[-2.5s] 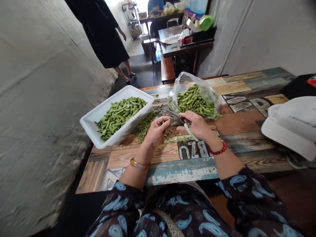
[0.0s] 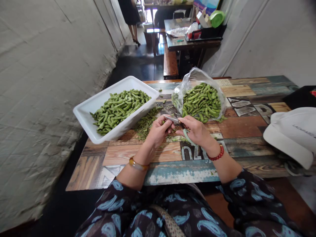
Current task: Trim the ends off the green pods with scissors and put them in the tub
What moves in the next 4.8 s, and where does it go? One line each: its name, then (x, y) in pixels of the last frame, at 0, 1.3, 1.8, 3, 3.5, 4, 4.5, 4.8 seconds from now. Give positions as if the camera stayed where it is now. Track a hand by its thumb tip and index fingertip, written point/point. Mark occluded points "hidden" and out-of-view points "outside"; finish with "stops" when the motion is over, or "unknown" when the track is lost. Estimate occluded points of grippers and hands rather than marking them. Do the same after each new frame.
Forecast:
scissors with pale green handles: (181, 126) (213, 111) (202, 120) (186, 124) (184, 122) (183, 125) (188, 120) (188, 120)
handful of green pods: (167, 123) (182, 111) (177, 118) (169, 120) (163, 119) (165, 121) (170, 123) (173, 124)
left hand: (174, 120)/(173, 120) (187, 112)/(182, 114) (187, 119)/(185, 118) (180, 120)/(177, 121) (168, 112)/(165, 113) (173, 115)/(168, 117) (172, 119)/(170, 118) (179, 126)/(178, 120)
right hand: (177, 132)/(176, 121) (203, 107)/(204, 99) (192, 117)/(192, 108) (180, 131)/(179, 120) (176, 132)/(179, 118) (175, 131)/(177, 120) (180, 123)/(181, 116) (180, 124)/(180, 119)

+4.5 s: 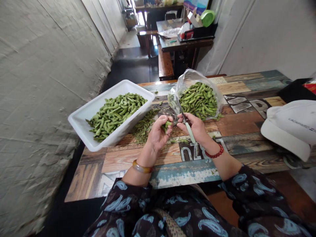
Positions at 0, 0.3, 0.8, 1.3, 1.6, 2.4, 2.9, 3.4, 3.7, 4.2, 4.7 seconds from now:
scissors with pale green handles: (185, 120) (186, 121) (183, 123) (192, 118) (195, 116) (191, 118) (182, 127) (185, 123) (179, 124) stops
handful of green pods: (167, 125) (171, 126) (170, 125) (169, 123) (175, 124) (166, 123) (164, 123) (160, 121) (160, 126) (162, 126) (163, 126)
left hand: (169, 121)/(167, 120) (177, 128)/(175, 122) (176, 128)/(176, 121) (164, 118)/(166, 117) (175, 120)/(175, 120) (176, 122)/(173, 122) (174, 121)/(172, 123) (170, 118)/(165, 120) (166, 117)/(161, 120) (169, 118)/(164, 121) (168, 119)/(163, 120)
right hand: (177, 125)/(178, 117) (178, 125)/(177, 120) (177, 127)/(175, 119) (184, 120)/(181, 113) (187, 118)/(183, 111) (182, 123)/(181, 112) (175, 135)/(174, 121) (176, 129)/(176, 118) (174, 135)/(174, 120) stops

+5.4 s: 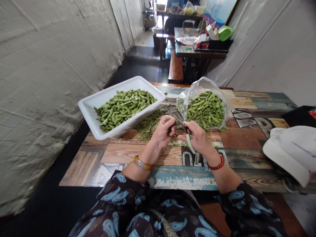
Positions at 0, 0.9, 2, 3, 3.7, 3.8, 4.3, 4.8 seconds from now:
scissors with pale green handles: (185, 128) (198, 122) (235, 113) (222, 114) (191, 129) stops
handful of green pods: (170, 127) (133, 95) hidden hidden hidden hidden hidden hidden
handful of green pods: hidden hidden hidden (183, 127) (178, 128) (178, 128) (175, 125) (175, 125)
left hand: (178, 119)/(171, 122) (142, 93)/(141, 94) (203, 116)/(210, 107) (184, 124)/(182, 119) (181, 123)/(179, 122) (181, 123)/(179, 122) (184, 125)/(183, 128) (184, 127)/(184, 126)
right hand: (178, 136)/(181, 124) (191, 122)/(193, 114) (224, 111)/(229, 101) (213, 114)/(215, 106) (183, 138)/(185, 122) (183, 139)/(184, 123) stops

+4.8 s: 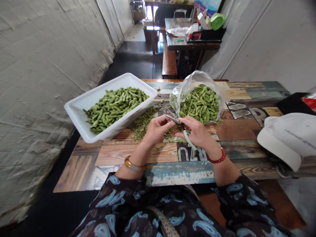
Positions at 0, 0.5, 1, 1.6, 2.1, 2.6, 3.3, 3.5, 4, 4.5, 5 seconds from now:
scissors with pale green handles: (183, 127) (183, 127) (184, 124) (182, 125) (182, 126) (182, 126) (181, 126) (189, 119) (194, 118) (191, 118) (183, 126)
handful of green pods: (167, 122) (169, 122) (172, 121) (165, 122) (165, 122) (164, 122) (164, 122) (166, 121) (181, 125) (170, 120) (165, 122)
left hand: (176, 123)/(176, 122) (175, 123)/(171, 123) (175, 122)/(174, 118) (174, 122)/(173, 120) (174, 123)/(173, 121) (173, 123)/(173, 121) (173, 122)/(173, 122) (173, 121)/(173, 121) (183, 126)/(185, 126) (179, 119)/(178, 120) (175, 120)/(173, 124)
right hand: (176, 135)/(176, 122) (177, 133)/(177, 123) (177, 130)/(178, 119) (177, 133)/(175, 119) (177, 133)/(175, 120) (177, 133)/(176, 119) (177, 132)/(176, 122) (182, 123)/(184, 113) (186, 118)/(188, 109) (184, 122)/(185, 111) (178, 136)/(177, 121)

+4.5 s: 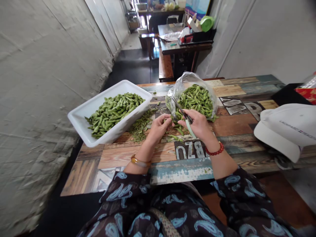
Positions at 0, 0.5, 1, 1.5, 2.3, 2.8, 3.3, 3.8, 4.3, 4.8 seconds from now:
scissors with pale green handles: (185, 117) (178, 126) (178, 126) (180, 123) (178, 122) (176, 124) (176, 125) (176, 126) (176, 125) (185, 118)
handful of green pods: (165, 121) (160, 123) (160, 124) (156, 122) (160, 123) (158, 123) (158, 122) (158, 123) (157, 123) (161, 127)
left hand: (173, 119)/(173, 120) (168, 121)/(168, 124) (169, 122)/(169, 126) (166, 120)/(162, 122) (165, 120)/(162, 121) (166, 121)/(165, 119) (167, 122)/(164, 120) (167, 122)/(166, 120) (168, 122)/(166, 122) (170, 125)/(170, 128)
right hand: (178, 122)/(179, 111) (174, 135)/(172, 121) (173, 135)/(172, 124) (175, 129)/(175, 120) (173, 130)/(173, 118) (172, 132)/(171, 120) (173, 133)/(171, 120) (172, 134)/(170, 121) (173, 134)/(171, 123) (178, 122)/(179, 113)

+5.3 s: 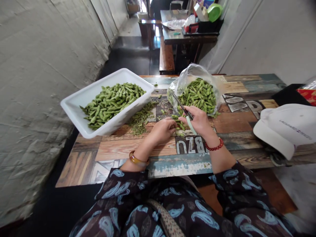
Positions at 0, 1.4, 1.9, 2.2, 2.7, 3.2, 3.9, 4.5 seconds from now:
scissors with pale green handles: (186, 115) (179, 121) (180, 121) (183, 118) (176, 121) (178, 118) (180, 119) (189, 112)
handful of green pods: (171, 126) (160, 117) (160, 117) (157, 115) (159, 118) (161, 118) (165, 119) (174, 117)
left hand: (176, 129)/(178, 129) (171, 117)/(172, 118) (172, 117)/(172, 117) (168, 113)/(164, 114) (161, 109)/(157, 112) (169, 113)/(167, 115) (170, 113)/(169, 113) (179, 121)/(179, 123)
right hand: (179, 118)/(179, 108) (175, 130)/(173, 118) (175, 129)/(173, 118) (176, 123)/(177, 112) (172, 129)/(171, 117) (172, 127)/(173, 114) (175, 124)/(175, 114) (180, 115)/(182, 106)

